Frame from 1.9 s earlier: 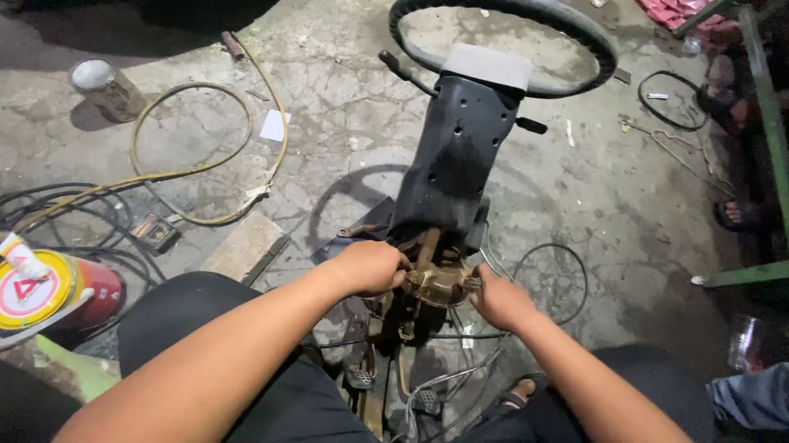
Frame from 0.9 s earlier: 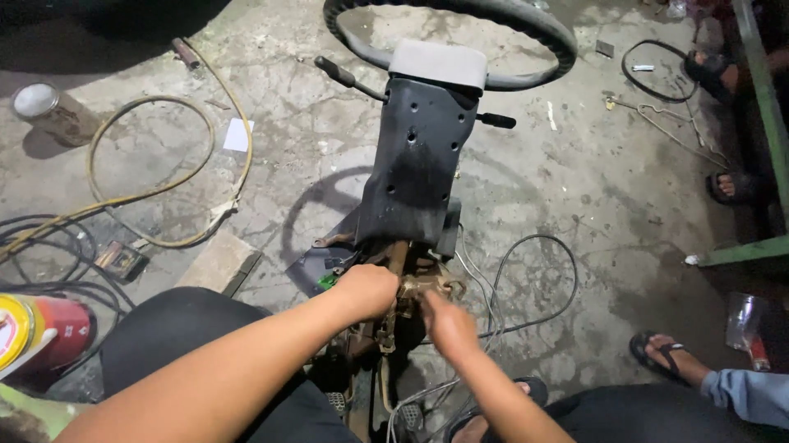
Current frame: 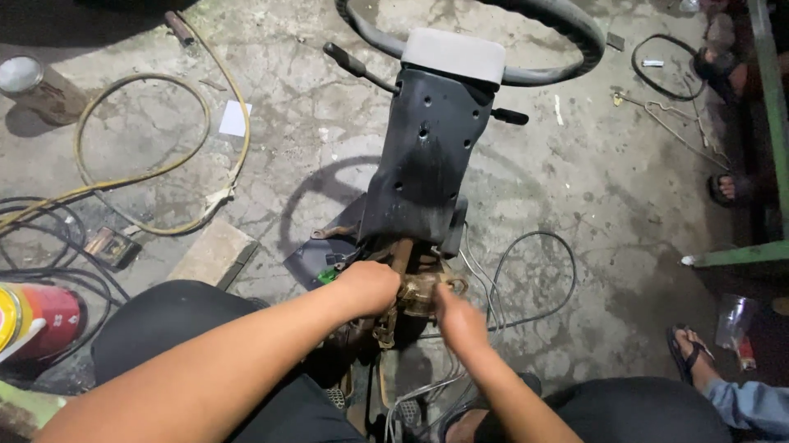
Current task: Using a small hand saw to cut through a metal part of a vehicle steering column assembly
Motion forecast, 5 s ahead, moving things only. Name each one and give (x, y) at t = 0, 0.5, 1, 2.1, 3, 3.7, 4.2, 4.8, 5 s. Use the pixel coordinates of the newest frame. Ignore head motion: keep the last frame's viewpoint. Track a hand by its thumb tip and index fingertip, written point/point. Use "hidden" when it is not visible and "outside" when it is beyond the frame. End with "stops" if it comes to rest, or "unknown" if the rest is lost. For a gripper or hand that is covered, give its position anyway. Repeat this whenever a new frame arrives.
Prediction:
small red-handled tool: (406, 287) (402, 288) (392, 292) (375, 315) (396, 323) (378, 318) (393, 307) stops
left hand: (390, 295)/(376, 297) (386, 292)/(374, 300) (379, 299)/(399, 287) (355, 327)/(357, 308) (364, 327)/(379, 323) (358, 331)/(361, 319) (367, 330)/(390, 306) (375, 323)/(391, 299) (375, 319)/(392, 300)
right hand: (439, 303)/(438, 298) (434, 330)/(435, 301) (422, 318)/(425, 311) (421, 329)/(422, 315) (435, 334)/(428, 301) (428, 304)/(429, 290) (424, 314)/(425, 297) (429, 305)/(436, 296) (437, 305)/(442, 295)

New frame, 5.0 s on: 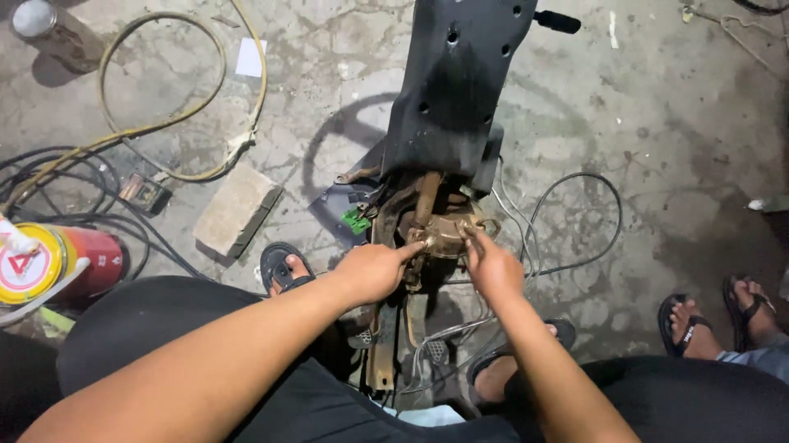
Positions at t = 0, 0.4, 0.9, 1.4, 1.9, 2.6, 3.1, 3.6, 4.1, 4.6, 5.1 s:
small red-handled tool: (422, 244) (417, 248) (397, 227) (399, 227) (395, 233) (397, 241) hidden hidden hidden hidden hidden
left hand: (399, 261)/(416, 243) (387, 264)/(411, 244) (376, 245)/(385, 231) (384, 252)/(394, 230) (386, 254)/(393, 232) (382, 263)/(390, 237) (364, 257)/(375, 251) (348, 254)/(356, 256) (325, 222)/(331, 220) (313, 213)/(317, 218) (317, 246)/(328, 247)
right hand: (465, 248)/(470, 239) (450, 250)/(451, 239) (466, 236)/(472, 231) (444, 231)/(455, 219) (428, 248)/(423, 218) (442, 247)/(422, 225) (426, 253)/(402, 230) (431, 277)/(395, 251) (383, 282)/(372, 250) (368, 272)/(355, 233) (370, 274)/(372, 239)

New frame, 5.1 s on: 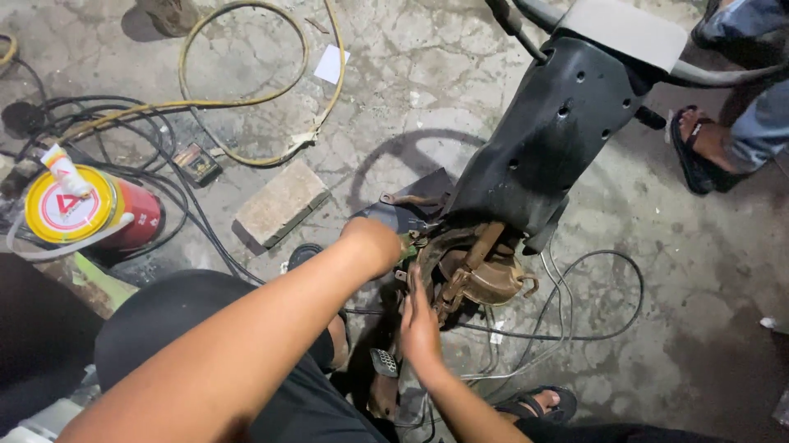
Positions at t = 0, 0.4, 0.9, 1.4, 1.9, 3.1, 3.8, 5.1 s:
left hand: (372, 261)/(377, 264) (366, 267)/(371, 274) (386, 261)/(377, 257) (382, 257)/(378, 256) (378, 261)/(381, 265) (381, 254)/(377, 255) (386, 240)/(378, 244) (381, 246)/(375, 247)
right hand: (407, 300)/(418, 266) (408, 305)/(413, 274) (409, 304)/(409, 267) (396, 301)/(395, 269) (412, 317)/(412, 272) (398, 294)/(402, 267) (404, 294)/(390, 266) (398, 279)/(396, 264)

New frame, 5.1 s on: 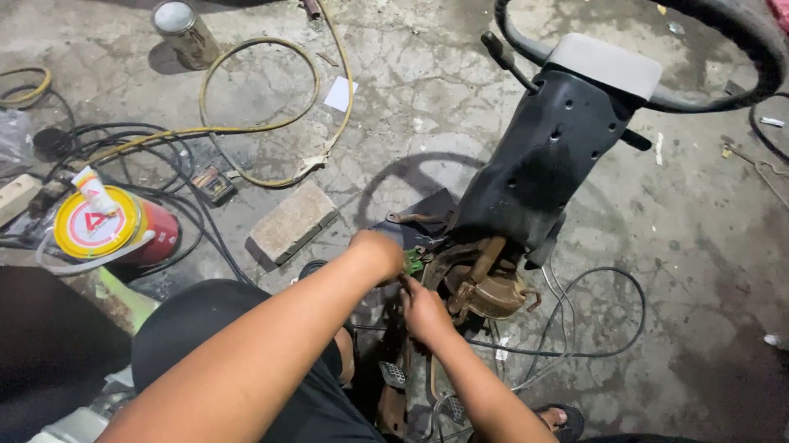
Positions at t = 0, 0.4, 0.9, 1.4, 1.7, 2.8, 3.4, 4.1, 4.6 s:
small red-handled tool: hidden hidden (393, 258) (429, 289) (414, 295) (477, 303) (522, 304) (476, 290) (480, 292)
left hand: (388, 260)/(383, 261) (383, 277)/(373, 276) (367, 282)/(398, 263) (387, 310)/(423, 287) (377, 309)/(408, 294) (463, 322)/(478, 312) (512, 305)/(518, 297) (489, 293)/(482, 288) (491, 293)/(488, 285)
right hand: (405, 291)/(403, 277) (416, 305)/(401, 279) (439, 324)/(430, 300) (510, 319)/(503, 307) (524, 309)/(517, 297) (510, 310)/(513, 296) (531, 318)/(529, 304) (509, 319)/(508, 302) (497, 314)/(497, 308)

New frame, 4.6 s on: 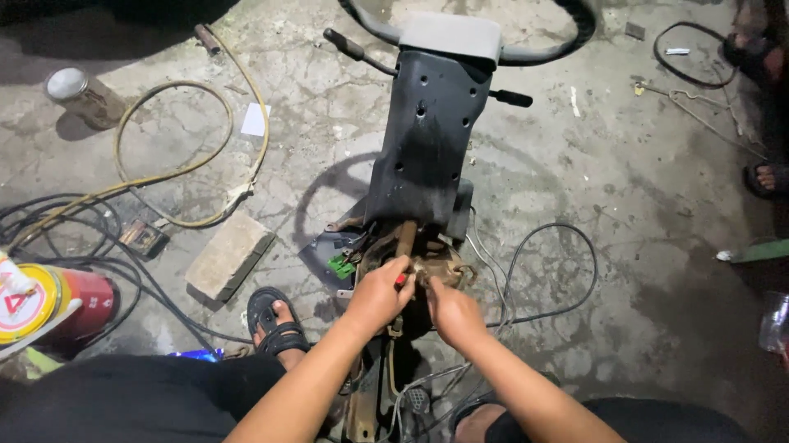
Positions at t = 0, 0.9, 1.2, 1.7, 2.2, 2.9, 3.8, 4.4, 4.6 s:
small red-handled tool: (402, 279) (438, 297) (433, 277) (386, 248) (388, 252) (444, 298) (445, 357) (426, 315) (432, 295)
left hand: (413, 278)/(409, 271) (439, 288)/(438, 284) (433, 284)/(424, 273) (398, 254)/(392, 258) (401, 256)/(397, 259) (438, 288)/(442, 278) (444, 344)/(445, 341) (443, 304)/(437, 294) (446, 288)/(440, 282)
right hand: (430, 296)/(431, 291) (470, 287)/(475, 280) (452, 290)/(458, 280) (442, 290)/(439, 277) (421, 300)/(423, 297) (484, 278)/(481, 263) (454, 291)/(450, 270) (476, 267)/(473, 260) (476, 280)/(473, 283)

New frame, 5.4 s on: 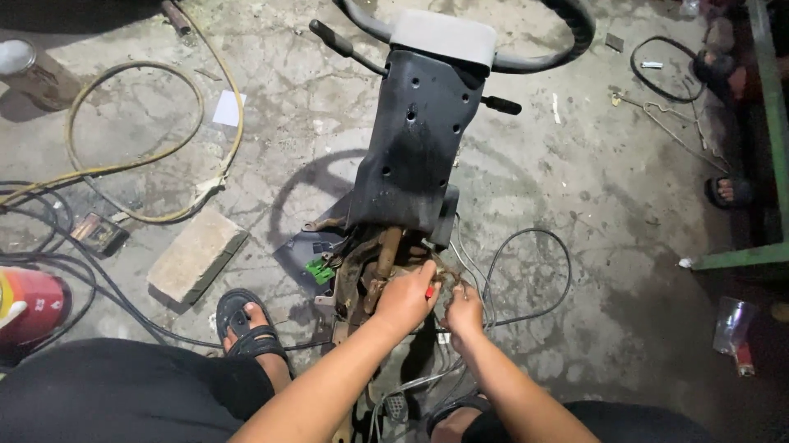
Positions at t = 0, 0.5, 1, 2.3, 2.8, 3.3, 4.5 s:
small red-handled tool: (430, 290) (431, 291) (425, 274) (426, 294) (375, 286) (363, 267) (327, 288)
left hand: (436, 287)/(431, 277) (436, 286)/(430, 281) (434, 273)/(425, 270) (426, 300)/(424, 290) (383, 300)/(387, 278) (382, 275)/(373, 269) (350, 283)/(342, 277)
right hand: (459, 288)/(452, 291) (451, 282)/(460, 279) (449, 291)/(444, 268) (449, 292)/(454, 272) (406, 307)/(409, 290) (424, 295)/(427, 277) (402, 290)/(376, 267)

